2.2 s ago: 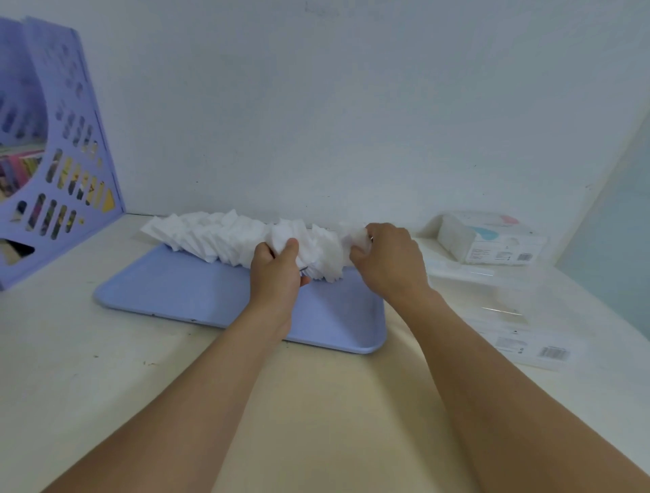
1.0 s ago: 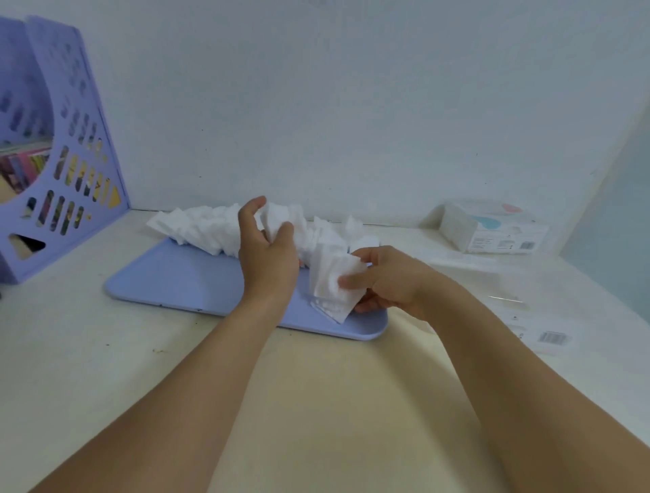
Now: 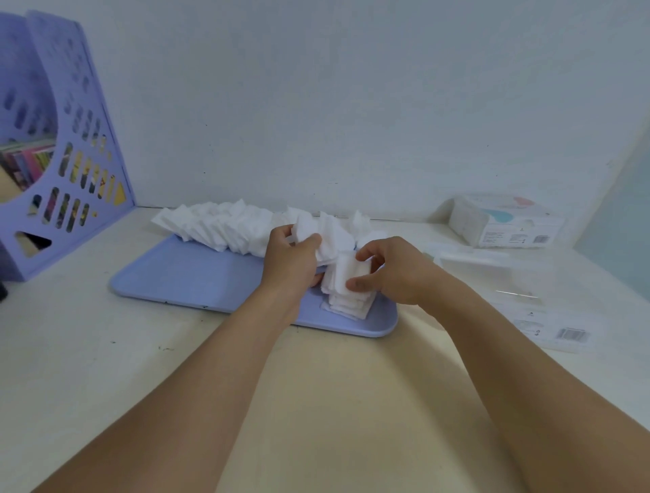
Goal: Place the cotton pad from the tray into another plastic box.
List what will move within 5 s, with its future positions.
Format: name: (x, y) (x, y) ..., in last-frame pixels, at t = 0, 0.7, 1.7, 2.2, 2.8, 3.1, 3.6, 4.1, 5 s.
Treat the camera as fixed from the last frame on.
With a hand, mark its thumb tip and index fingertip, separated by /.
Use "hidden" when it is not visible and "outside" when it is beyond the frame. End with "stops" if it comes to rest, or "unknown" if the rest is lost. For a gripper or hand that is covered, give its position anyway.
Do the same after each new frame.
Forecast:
stack of white cotton pads: (318, 236) (317, 240) (348, 244) (363, 247) (300, 215) (306, 241) (300, 229) (346, 236) (348, 234)
left hand: (315, 236)/(302, 225) (311, 239)/(294, 226) (346, 236)/(344, 235) (345, 239)/(361, 241) (293, 207)/(294, 201) (303, 233)/(304, 233) (298, 221)/(297, 224) (342, 247)/(349, 235) (353, 246)/(353, 234)
right hand: (344, 283)/(355, 259) (351, 282)/(349, 259) (367, 240)/(358, 223) (366, 236)/(360, 214) (364, 189)/(363, 220) (331, 266)/(361, 269) (350, 235)/(348, 238) (359, 210)/(356, 215) (365, 215)/(366, 225)

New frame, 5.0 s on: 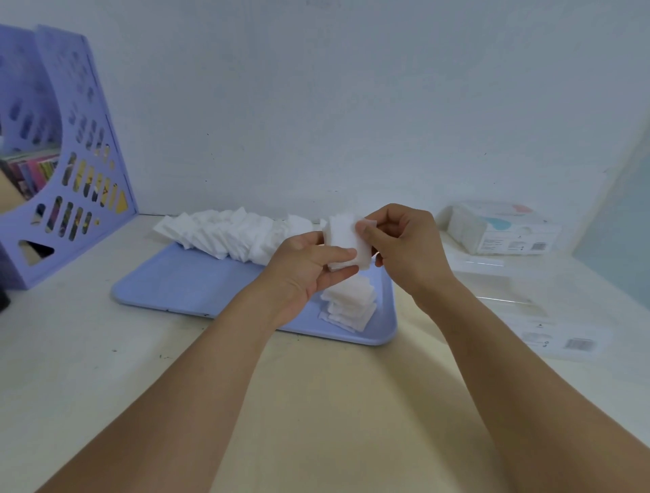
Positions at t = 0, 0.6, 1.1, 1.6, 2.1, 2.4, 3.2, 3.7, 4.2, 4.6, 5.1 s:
stack of white cotton pads: (347, 242) (348, 246) (350, 247) (351, 252) (354, 253) (307, 234) (317, 243) (357, 256) stops
left hand: (352, 255)/(352, 242) (349, 262)/(351, 245) (350, 264)/(355, 253) (353, 269)/(357, 251) (349, 248)/(358, 245) (307, 235)/(311, 229) (309, 239)/(310, 238) (343, 246)/(351, 252) (348, 265)/(355, 256) (344, 265)/(355, 256) (337, 246)/(356, 250)
right hand: (365, 224)/(366, 234) (361, 225)/(356, 223) (365, 221)/(361, 218) (355, 225)/(353, 230) (364, 229)/(361, 233) (355, 221)/(360, 232) (361, 231)/(357, 227) (364, 247)/(366, 239) (369, 238)/(367, 234) (357, 243)/(360, 230) (359, 239)/(361, 226)

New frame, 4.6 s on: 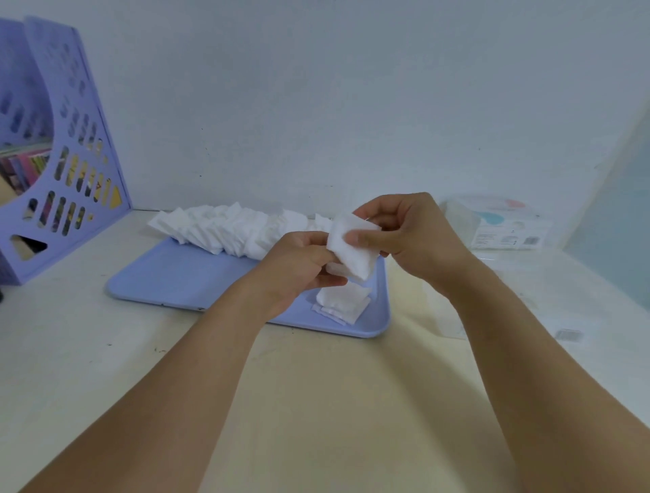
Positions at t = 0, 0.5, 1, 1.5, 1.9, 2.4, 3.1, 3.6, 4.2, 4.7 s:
stack of white cotton pads: (351, 249) (354, 249) (355, 251) (343, 239) (356, 248) (357, 255) (327, 227) (313, 232) (354, 246) (359, 254)
left hand: (338, 259)/(350, 250) (331, 240)/(350, 244) (336, 240)/(355, 247) (333, 240)/(339, 243) (344, 247)/(355, 248) (341, 234)/(354, 250) (325, 230)/(324, 219) (307, 234)/(308, 228) (333, 242)/(342, 248) (340, 251)/(351, 255)
right hand: (350, 237)/(354, 225) (353, 233)/(355, 220) (353, 228)/(345, 224) (374, 200)/(370, 200) (358, 232)/(351, 223) (355, 239)/(351, 222) (359, 195)/(359, 233) (332, 309)/(366, 296) (357, 248)/(364, 225) (356, 257)/(361, 238)

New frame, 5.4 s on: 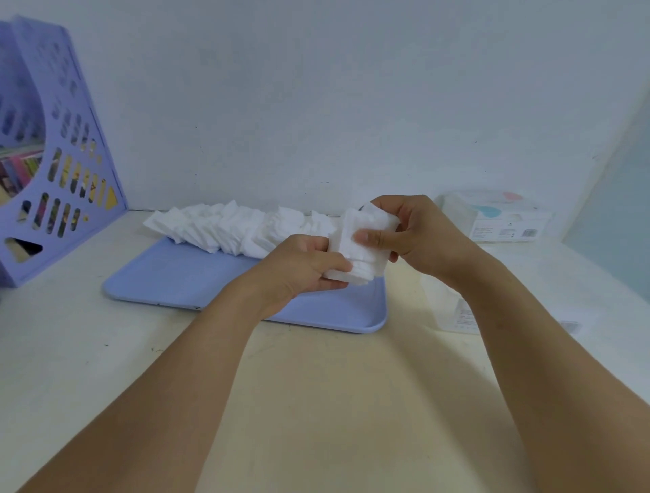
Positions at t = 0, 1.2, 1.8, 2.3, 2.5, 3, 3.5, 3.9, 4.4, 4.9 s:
stack of white cotton pads: (361, 246) (346, 243) (356, 248) (358, 240) (358, 248) (358, 249) (358, 242) (353, 255) (353, 248) (350, 240)
left hand: (350, 265)/(354, 255) (335, 243)/(344, 247) (341, 242)/(354, 244) (347, 248)/(352, 247) (347, 249)/(359, 245) (349, 246)/(357, 249) (346, 243)/(355, 242) (338, 250)/(352, 250) (351, 226)/(365, 233) (343, 236)/(334, 209)
right hand: (358, 234)/(360, 232) (399, 203)/(401, 188) (377, 225)/(376, 208) (373, 219)/(367, 209) (366, 246)/(367, 220) (360, 246)/(345, 218) (379, 223)/(369, 233) (370, 250)/(386, 265) (342, 230)/(361, 240) (342, 206)/(341, 225)

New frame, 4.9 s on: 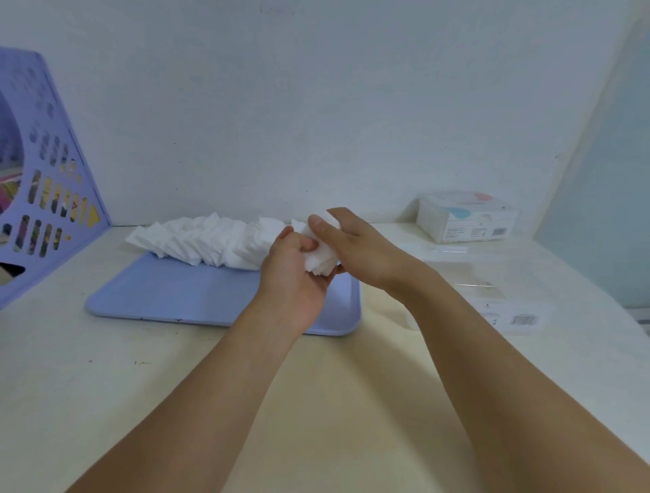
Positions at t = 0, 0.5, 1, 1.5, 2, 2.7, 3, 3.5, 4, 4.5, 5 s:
stack of white cotton pads: (320, 249) (500, 253) (491, 283) (485, 283) (480, 276) (473, 266) stops
stack of white cotton pads: hidden (313, 249) (313, 249) (313, 249) (300, 248) (284, 247) (281, 247) (295, 232) (315, 252) (316, 253) (307, 245)
clear plastic box: (477, 293) (477, 293) (459, 287) (445, 283) stops
left hand: (316, 245)/(308, 219) (467, 269)/(437, 230) (457, 308)/(420, 316) (446, 305)/(420, 304) (329, 218)/(325, 208) (257, 263)/(254, 258) (275, 271)/(266, 229) (288, 222)/(304, 239) (309, 261)/(313, 252) (299, 250)/(308, 253) (289, 248)/(298, 249)
right hand: (311, 217)/(313, 235) (482, 232)/(513, 243) (462, 274)/(490, 249) (440, 287)/(461, 230) (377, 210)/(382, 211) (281, 264)/(300, 237) (292, 260)/(298, 241) (297, 242)/(286, 237) (311, 240)/(312, 237) (318, 237)/(315, 231) (323, 218)/(322, 207)

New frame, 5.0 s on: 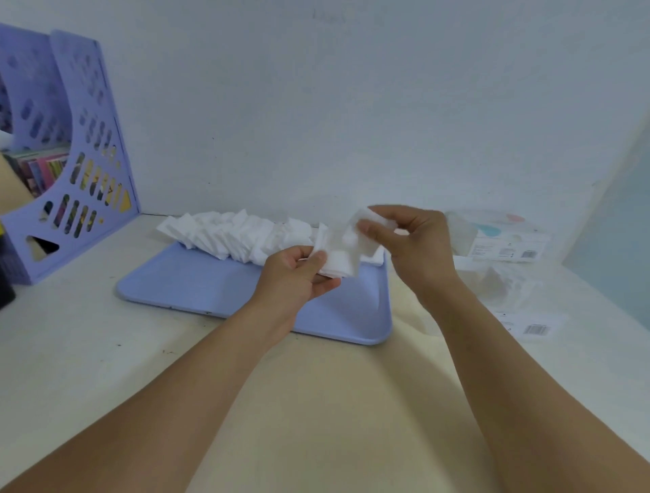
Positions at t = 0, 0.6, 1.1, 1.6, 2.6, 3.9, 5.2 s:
stack of white cotton pads: (343, 249) (352, 251) (355, 250) (358, 261) (356, 266) (356, 266) (333, 256)
left hand: (322, 251)/(331, 253) (326, 248)/(337, 250) (324, 248)/(331, 251) (338, 245)/(346, 247) (337, 252)/(346, 253) (338, 255)/(348, 258) (333, 247)/(352, 239)
right hand: (363, 224)/(363, 212) (358, 246)/(358, 237) (366, 245)/(359, 236) (360, 254)/(356, 248) (350, 259)/(353, 247) (356, 262)/(352, 244) (329, 241)/(323, 245)

